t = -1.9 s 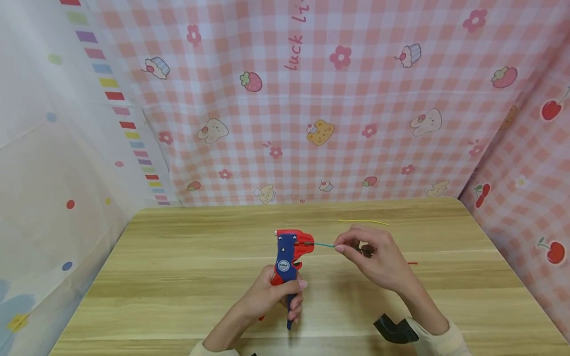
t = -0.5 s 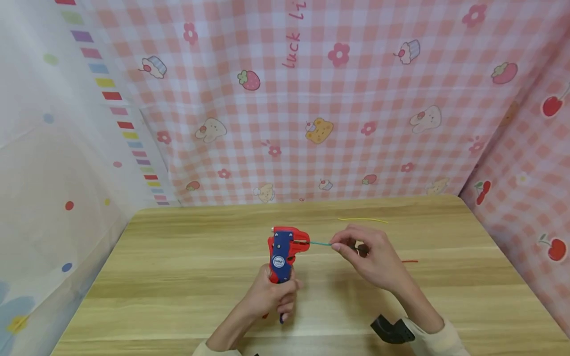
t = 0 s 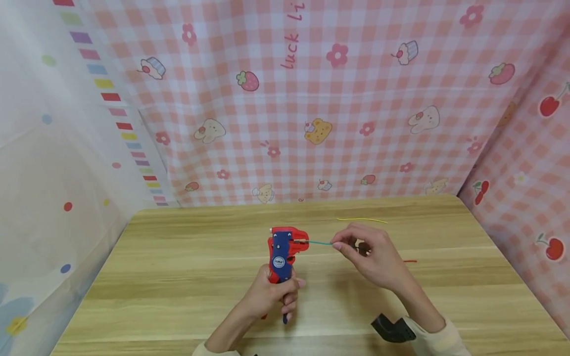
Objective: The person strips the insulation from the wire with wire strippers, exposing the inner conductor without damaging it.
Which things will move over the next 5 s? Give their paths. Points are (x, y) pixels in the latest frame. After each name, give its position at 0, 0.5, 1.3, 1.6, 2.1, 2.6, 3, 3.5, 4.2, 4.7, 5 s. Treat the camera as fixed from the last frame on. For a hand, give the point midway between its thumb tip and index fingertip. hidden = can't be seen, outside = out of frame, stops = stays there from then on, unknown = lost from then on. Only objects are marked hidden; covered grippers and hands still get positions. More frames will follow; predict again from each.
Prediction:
red and blue wire stripper: (281, 260) (279, 260) (277, 259) (277, 259) (279, 260) (270, 255) (272, 255) (271, 255) (269, 253) stops
green wire: (334, 244) (336, 243) (338, 242) (339, 242) (342, 242) (353, 237) (354, 234) (355, 232) (358, 231) (361, 232) (364, 234)
left hand: (298, 280) (298, 280) (294, 278) (294, 276) (295, 278) (289, 273) (292, 271) (293, 269) (288, 268) stops
right hand: (329, 242) (331, 242) (334, 241) (335, 240) (337, 239) (348, 235) (350, 232) (351, 230) (354, 228) (356, 230) (358, 232)

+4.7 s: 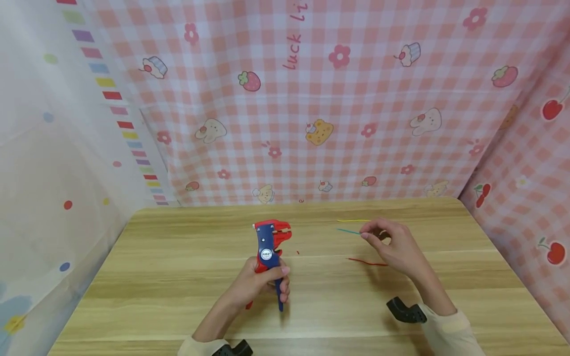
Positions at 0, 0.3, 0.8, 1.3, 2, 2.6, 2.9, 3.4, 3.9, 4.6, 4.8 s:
green wire: (362, 233) (365, 235) (368, 240) (369, 248) (372, 255) (369, 255) stops
left hand: (287, 268) (286, 267) (284, 265) (283, 263) (282, 262) (281, 263) stops
right hand: (357, 231) (359, 233) (364, 237) (365, 245) (367, 252) (365, 250) (363, 246) (359, 235) (358, 227) (357, 219) (355, 219)

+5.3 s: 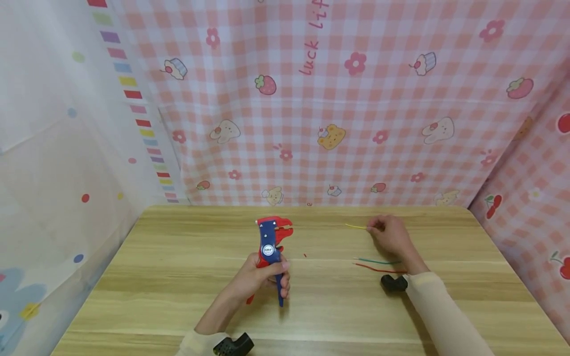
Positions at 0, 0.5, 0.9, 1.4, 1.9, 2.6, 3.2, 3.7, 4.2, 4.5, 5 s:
red and blue wire stripper: (269, 249) (270, 250) (270, 249) (270, 251) (270, 250) (273, 252) (278, 255) (281, 257) (283, 259) (285, 261) (287, 263)
yellow wire: (370, 228) (370, 230) (371, 234) (369, 238) (365, 240) (363, 240) (358, 240) (351, 241) (348, 243) (346, 243) (343, 244)
left hand: (288, 262) (288, 262) (288, 262) (288, 263) (288, 264) (292, 266) (295, 270) (297, 272) (300, 274) (301, 275) (304, 278)
right hand: (364, 226) (365, 227) (364, 230) (364, 235) (359, 238) (357, 238) (352, 238) (345, 241) (342, 243) stops

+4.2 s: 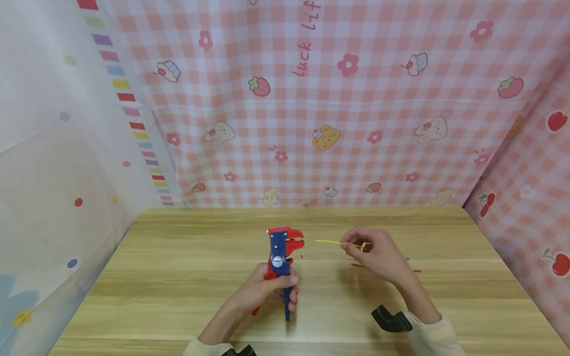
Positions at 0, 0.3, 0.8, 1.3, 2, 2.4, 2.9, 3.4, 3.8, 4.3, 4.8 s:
yellow wire: (344, 243) (342, 243) (339, 245) (335, 246) (332, 248) stops
right hand: (337, 243) (335, 243) (334, 243) (331, 245) (327, 247) stops

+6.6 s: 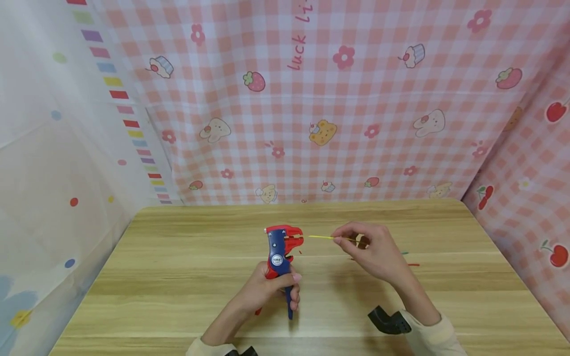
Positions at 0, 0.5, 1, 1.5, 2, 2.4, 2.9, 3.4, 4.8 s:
red and blue wire stripper: (278, 259) (274, 256) (272, 254) (270, 253) (269, 254) (266, 254) (257, 256) (249, 260) (240, 266)
yellow wire: (337, 238) (341, 235) (346, 233) (352, 232) (358, 232) (361, 232) (365, 233) (367, 236) (372, 245)
left hand: (298, 274) (295, 271) (292, 268) (290, 266) (288, 268) (284, 269) (274, 267) (265, 269) (244, 278)
right hand: (330, 236) (335, 234) (339, 231) (344, 230) (350, 229) (353, 229) (357, 230) (360, 234) (364, 242)

